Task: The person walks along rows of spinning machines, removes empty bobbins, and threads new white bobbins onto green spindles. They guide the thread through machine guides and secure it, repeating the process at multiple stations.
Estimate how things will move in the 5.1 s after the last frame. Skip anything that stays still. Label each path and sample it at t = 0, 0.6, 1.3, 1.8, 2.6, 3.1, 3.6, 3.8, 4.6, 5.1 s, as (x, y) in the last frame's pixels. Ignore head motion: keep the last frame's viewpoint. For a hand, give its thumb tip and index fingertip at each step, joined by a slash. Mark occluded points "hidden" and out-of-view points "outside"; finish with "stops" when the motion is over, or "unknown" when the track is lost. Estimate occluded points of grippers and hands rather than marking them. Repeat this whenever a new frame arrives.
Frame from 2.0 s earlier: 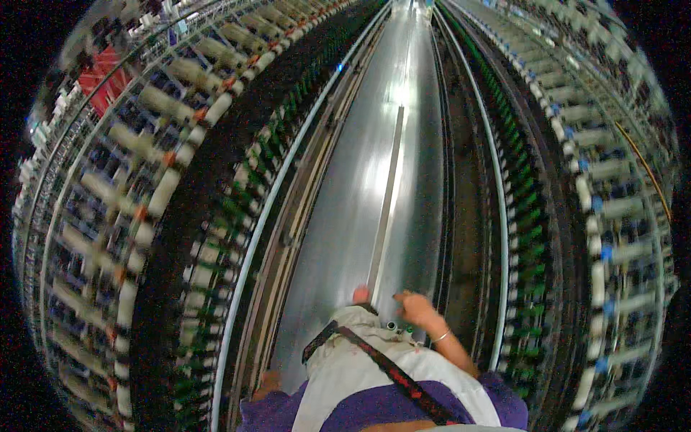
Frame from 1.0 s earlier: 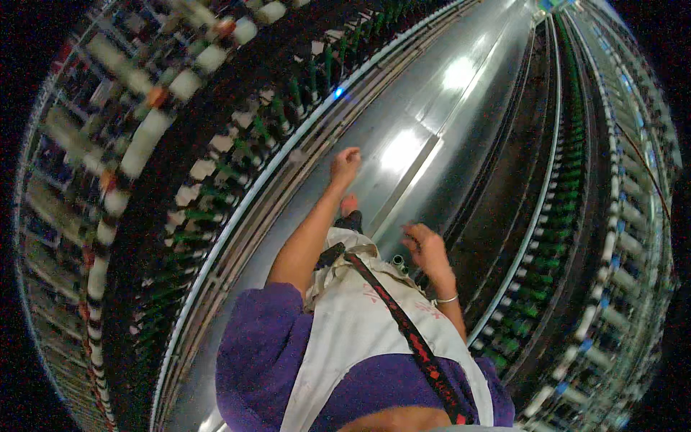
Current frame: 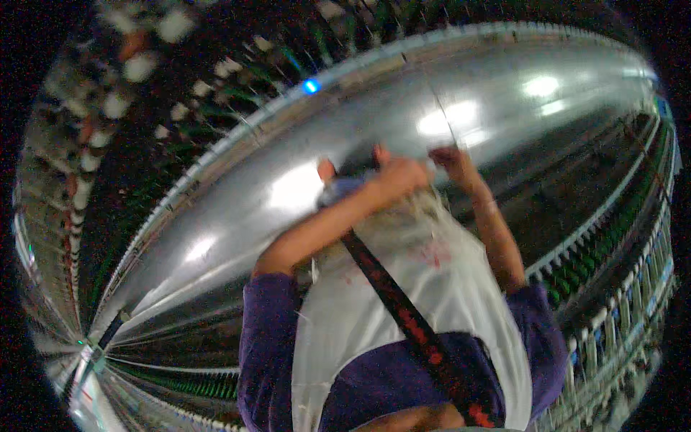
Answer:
white yarn bobbin on green tube: (428, 170) (349, 143) (354, 106) (369, 63) (384, 47) (509, 178) stops
left hand: (415, 186)/(412, 182) (307, 121)/(317, 118) (290, 118)/(290, 100) (372, 129)/(374, 121) (332, 100)/(336, 97) (394, 109)/(393, 121) (310, 117)/(311, 116) (312, 133)/(311, 131) (321, 136)/(319, 135) (307, 123)/(307, 123)
right hand: (435, 162)/(428, 156) (388, 156)/(373, 142) (403, 102)/(376, 139) (417, 58)/(402, 98) (429, 58)/(394, 80) (415, 123)/(409, 124) (340, 114)/(333, 109) (351, 91)/(342, 81) (311, 90)/(306, 81) (323, 103)/(322, 80)

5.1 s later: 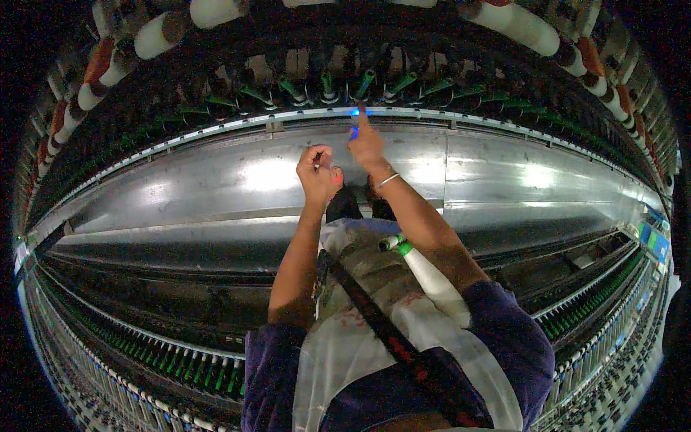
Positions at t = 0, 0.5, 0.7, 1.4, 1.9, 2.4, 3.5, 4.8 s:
left hand: (330, 150)/(330, 150) (361, 119)/(362, 114) (358, 118)/(358, 112) (339, 104)/(342, 104) (347, 72)/(351, 66) (343, 106)/(345, 106) (401, 123)/(414, 119) (387, 193)/(404, 193)
right hand: (350, 131)/(360, 107) (439, 130)/(425, 134) (437, 132)/(424, 137) (435, 112)/(433, 111) (422, 127)/(412, 128) (428, 156)/(413, 157) (387, 85)/(379, 85) (379, 120)/(388, 114)

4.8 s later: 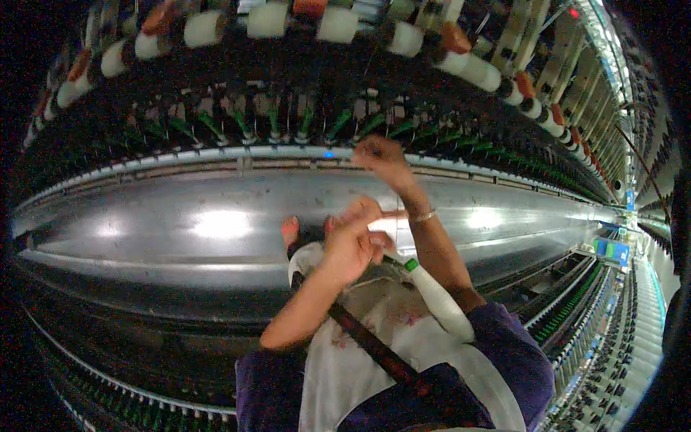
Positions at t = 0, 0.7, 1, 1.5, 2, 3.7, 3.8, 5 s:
white yarn bobbin on green tube: (441, 301) (413, 318) (411, 319) (406, 315) (404, 315) (358, 255) (375, 259) (548, 291)
thin wooden stick: (645, 167) (630, 241) (597, 217) (442, 111) (437, 109) (512, 137) (599, 227) (620, 263)
left hand: (366, 209)/(379, 212) (424, 306)/(418, 312) (421, 318)/(412, 320) (415, 320)/(401, 327) (411, 316)/(400, 318) (389, 245)/(390, 254) (416, 247)/(411, 258) (577, 287)/(572, 290)
right hand: (352, 154)/(360, 149) (572, 379)/(563, 374) (593, 198)/(590, 210) (451, 141)/(456, 123) (445, 130)/(450, 112) (502, 195)/(490, 171) (589, 270)/(588, 247) (608, 301)/(610, 297)

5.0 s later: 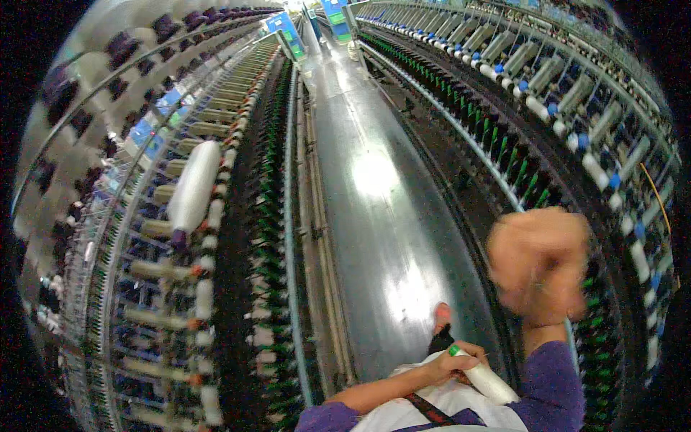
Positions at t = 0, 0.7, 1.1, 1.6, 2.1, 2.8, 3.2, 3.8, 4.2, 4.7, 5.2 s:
white yarn bobbin on green tube: (485, 377) (410, 115) (391, 76) (353, 53) (343, 44) (333, 31) (335, 34) (318, 41) (309, 44) hidden hidden
left hand: (473, 363)/(482, 370) (368, 116)/(375, 118) (374, 85)/(375, 89) (350, 104)/(352, 108) (341, 80)/(344, 84) (331, 50)/(331, 51) (339, 51)/(342, 51) (319, 49)/(320, 48) (309, 47)/(311, 47) (282, 62)/(281, 63) (272, 63)/(271, 64)
right hand: (543, 300)/(518, 267) (390, 118)/(388, 123) (380, 77)/(379, 80) (343, 58)/(343, 60) (337, 46)/(337, 48) (328, 33)/(329, 34) (336, 30)/(336, 31) (313, 40)/(312, 40) (308, 41)/(309, 42) (296, 51)/(298, 51) (280, 57)/(280, 58)

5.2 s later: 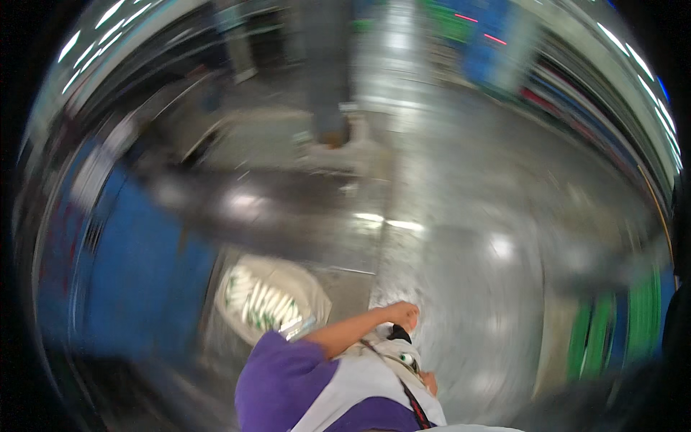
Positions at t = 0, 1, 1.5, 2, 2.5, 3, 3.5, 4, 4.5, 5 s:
left hand: (403, 320)/(411, 313) (401, 130)/(398, 129) (382, 232)/(383, 236) (329, 229)/(329, 227) (247, 195)/(246, 196) (207, 214)/(207, 217) (151, 191)/(152, 193) (136, 201)/(137, 203) (98, 166)/(97, 167) (58, 185)/(55, 187)
right hand: (413, 378)/(414, 375) (469, 153)/(469, 152) (402, 122)/(400, 120) (339, 140)/(339, 141) (257, 138)/(255, 139) (201, 141)/(200, 142) (165, 145)/(165, 146) (135, 149)/(135, 150) (130, 148)/(131, 148) (95, 161)/(94, 163)

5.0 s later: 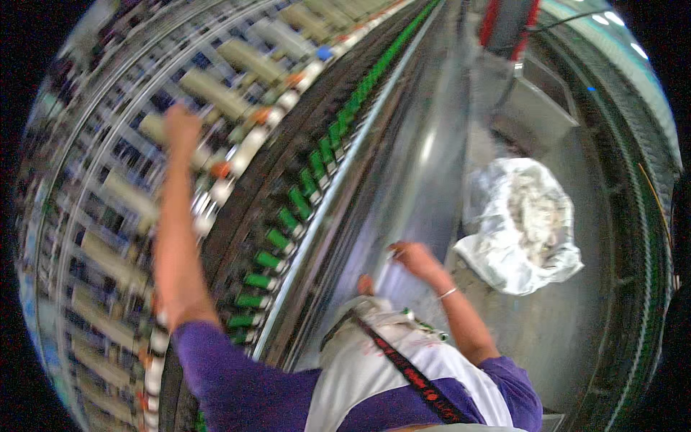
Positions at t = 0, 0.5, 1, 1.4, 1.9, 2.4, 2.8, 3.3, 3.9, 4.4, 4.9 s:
black smartphone: hidden hidden hidden hidden hidden hidden hidden (359, 321) (378, 392) (362, 376) (346, 369)
left hand: (200, 115)/(191, 107) (167, 114)/(163, 110) (175, 104)/(173, 93) (345, 295)/(336, 288) (343, 272)/(328, 266) (356, 268)/(347, 262) (368, 314)/(367, 314) (336, 330)/(330, 330) (405, 390)/(354, 396) (393, 379)/(338, 377) (370, 374)/(321, 362)
right hand: (396, 258)/(392, 249) (401, 232)/(395, 227) (242, 115)/(239, 116) (219, 142)/(221, 141) (238, 140)/(236, 139) (238, 137)/(236, 134) (244, 141)/(238, 138) (239, 143)/(238, 140) (237, 115)/(231, 112) (238, 111)/(236, 108) (241, 112)/(236, 107)

